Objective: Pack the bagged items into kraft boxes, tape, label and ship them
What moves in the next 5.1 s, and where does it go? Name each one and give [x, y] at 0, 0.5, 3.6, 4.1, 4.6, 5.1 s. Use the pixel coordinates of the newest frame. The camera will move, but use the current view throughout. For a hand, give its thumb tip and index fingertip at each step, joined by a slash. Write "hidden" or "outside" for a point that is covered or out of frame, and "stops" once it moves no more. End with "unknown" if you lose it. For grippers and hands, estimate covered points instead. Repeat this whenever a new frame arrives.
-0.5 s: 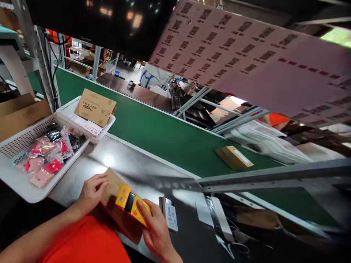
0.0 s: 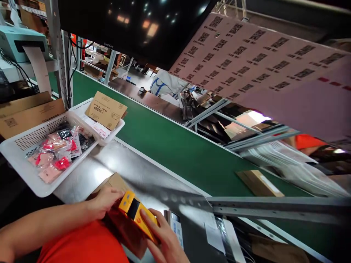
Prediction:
kraft cardboard box: [122, 216] [120, 215] [119, 182] [117, 193] stops
yellow tape dispenser: [138, 215] [132, 214] hidden [163, 207] stops
flat red and pink packet: hidden hidden hidden hidden [76, 133] [92, 155]
left hand: [127, 191]/[124, 200] [103, 165]/[101, 170] [79, 181]/[91, 182] [86, 154]/[94, 151] [76, 135]/[76, 138] [83, 147]/[91, 150]
right hand: [150, 233]/[139, 209] [141, 237]/[132, 209] unknown

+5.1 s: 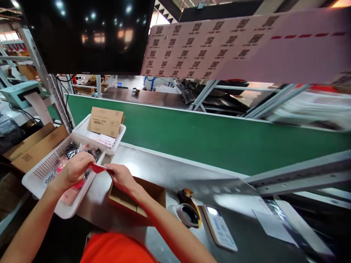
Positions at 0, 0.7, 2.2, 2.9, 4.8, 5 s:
flat red and pink packet: [98, 168] [133, 186] hidden [122, 201] hidden hidden
flat white printed packet: hidden hidden [72, 157] [131, 175] [128, 190] [128, 190]
bunch of bagged pink, red and black items: [69, 169] [69, 169] [69, 169] [69, 169] [72, 163] [64, 154]
left hand: [88, 163]/[95, 164] [79, 163]/[80, 152] [76, 158]/[79, 155] [114, 184]/[121, 187] [71, 157]/[67, 148] [62, 150]/[58, 143]
right hand: [108, 171]/[101, 166] [148, 183]/[140, 177] [135, 186]/[129, 180] [131, 188]/[128, 179] [69, 157]/[74, 154] [63, 152]/[68, 147]

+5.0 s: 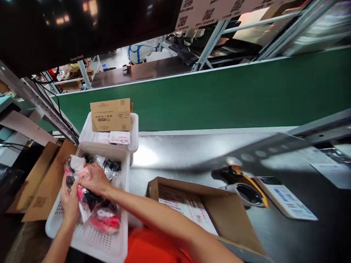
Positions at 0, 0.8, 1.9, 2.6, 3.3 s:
bunch of bagged pink, red and black items: [82, 186] [201, 207] [178, 211] [181, 213] [184, 214]
small bunch of bagged red, pink and black items: [107, 218] [107, 218] [107, 218] [101, 209] [102, 208]
left hand: [76, 178]/[67, 170] [214, 239]/[177, 178] [139, 205]/[143, 194] [114, 224]/[106, 194] [112, 222]/[111, 212]
right hand: [79, 182]/[82, 172] [202, 219]/[201, 202] [202, 218]/[198, 222] [114, 188]/[94, 177] [105, 169]/[97, 169]

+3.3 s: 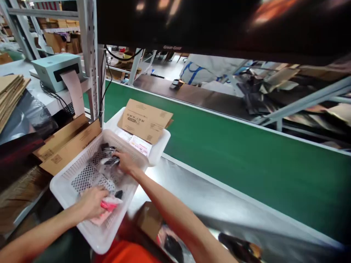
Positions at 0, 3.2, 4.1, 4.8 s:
small bunch of bagged red, pink and black items: [107, 194] outside [165, 237] [172, 240]
small clear plastic bag: hidden [134, 162] [115, 170] [115, 170]
left hand: [105, 209]/[106, 200] [127, 171]/[136, 165] unknown
right hand: [118, 161]/[110, 157] [187, 200]/[176, 182] [173, 260]/[160, 226] outside/[169, 224]

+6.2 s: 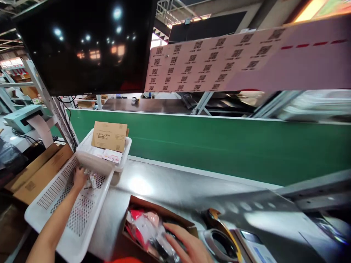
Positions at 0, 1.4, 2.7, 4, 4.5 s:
kraft cardboard box: [159, 232] [159, 232] [152, 231] [167, 246] [162, 247]
yellow tape dispenser: [219, 237] [219, 237] [219, 237] [227, 250] [182, 247]
left hand: [88, 175]/[87, 173] [145, 240]/[149, 240] [145, 234]/[151, 223] [155, 234]/[156, 226] [147, 213]/[149, 213]
right hand: [167, 236]/[161, 227] [169, 247]/[166, 243] [168, 247]/[166, 219] [235, 259]/[221, 233] outside/[178, 241]

